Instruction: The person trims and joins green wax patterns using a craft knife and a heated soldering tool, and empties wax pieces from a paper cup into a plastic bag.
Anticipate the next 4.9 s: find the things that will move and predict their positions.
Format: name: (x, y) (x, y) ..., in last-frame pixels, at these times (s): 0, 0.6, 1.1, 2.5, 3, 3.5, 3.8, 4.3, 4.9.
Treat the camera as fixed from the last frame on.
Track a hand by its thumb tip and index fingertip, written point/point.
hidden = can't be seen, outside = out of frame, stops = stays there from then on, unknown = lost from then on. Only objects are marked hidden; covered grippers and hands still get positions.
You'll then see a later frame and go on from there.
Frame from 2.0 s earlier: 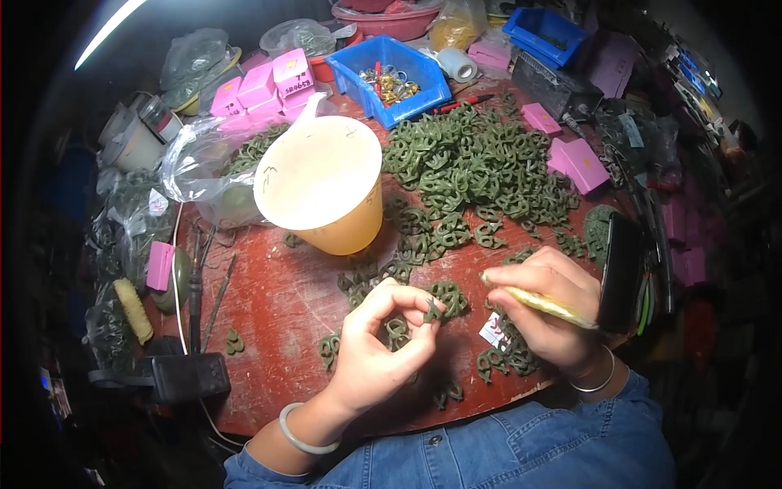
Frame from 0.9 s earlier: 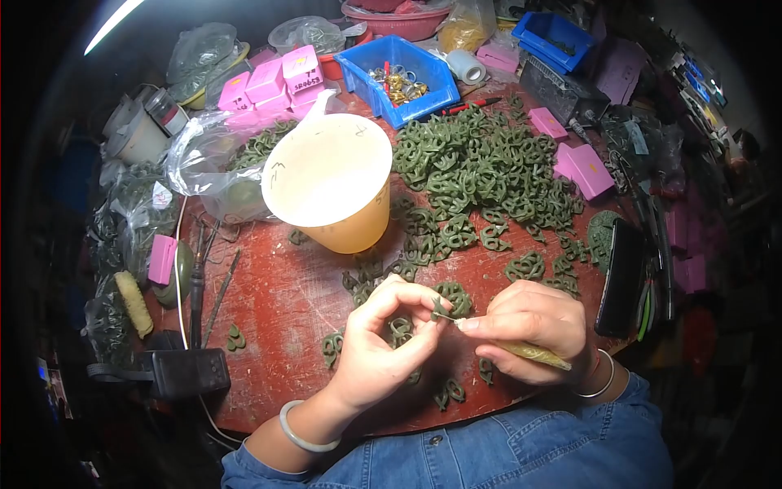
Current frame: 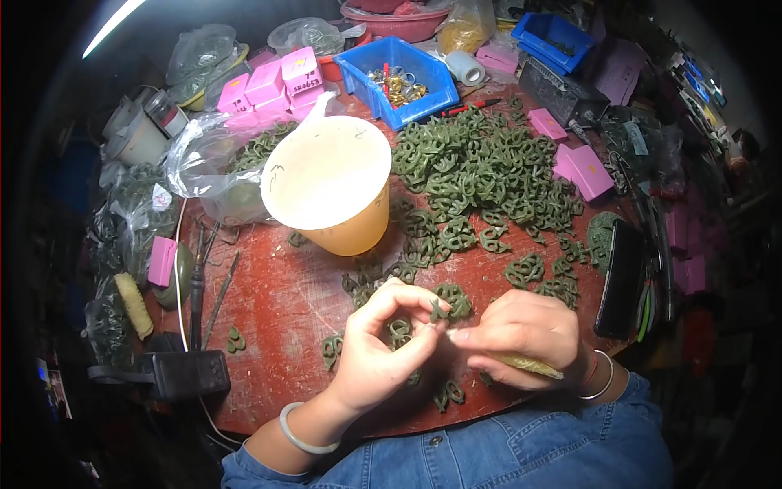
craft knife with yellow wrapped handle: (513, 359) (535, 295) (497, 322) (534, 328) (545, 309) (555, 314) (529, 312) (537, 305) (525, 328)
green wax pattern: (437, 312) (418, 306) (418, 324) hidden hidden hidden hidden hidden hidden
green wax pattern: (455, 298) (455, 298) (462, 298) (452, 318) (459, 330) (449, 320) (459, 327) (458, 326) (431, 312)
left hand: (438, 326)/(440, 307) (418, 318)/(425, 282) (429, 332)/(435, 303) (436, 331)/(446, 306) (450, 340)/(455, 298) (443, 330)/(444, 293) (450, 337)/(452, 303) (449, 336)/(449, 303) (426, 324)/(430, 286)
right hand: (472, 354)/(464, 331) (497, 292)/(492, 260) (485, 309)/(476, 281) (484, 338)/(486, 307) (495, 328)/(491, 305) (500, 310)/(503, 287) (488, 317)/(488, 301) (485, 326)/(498, 310) (480, 326)/(489, 317)

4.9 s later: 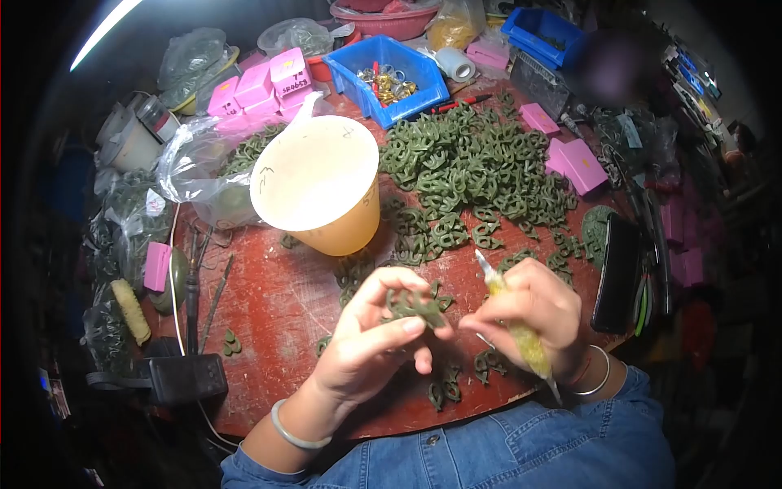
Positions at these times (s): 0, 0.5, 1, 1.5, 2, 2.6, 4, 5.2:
craft knife with yellow wrapped handle: (518, 325) (486, 333) (479, 327) (518, 312) (517, 328) (524, 340) (515, 313) (533, 316)
green wax pattern: (440, 298) (448, 299) (448, 305) (456, 316) (442, 303) (435, 296) (457, 322) (453, 311)
left hand: (417, 323)/(421, 284) (408, 298)/(396, 302) (271, 157)/(260, 144) (456, 326)/(455, 289) (429, 309)/(441, 279) (424, 307)/(432, 271) (453, 335)/(452, 297) (439, 321)/(449, 295)
right hand: (473, 323)/(481, 314) (472, 314)/(463, 306) (460, 323)/(460, 304) (473, 313)/(472, 292) (475, 324)/(475, 287) (479, 326)/(481, 305) (471, 322)/(469, 309) (482, 316)/(488, 295)

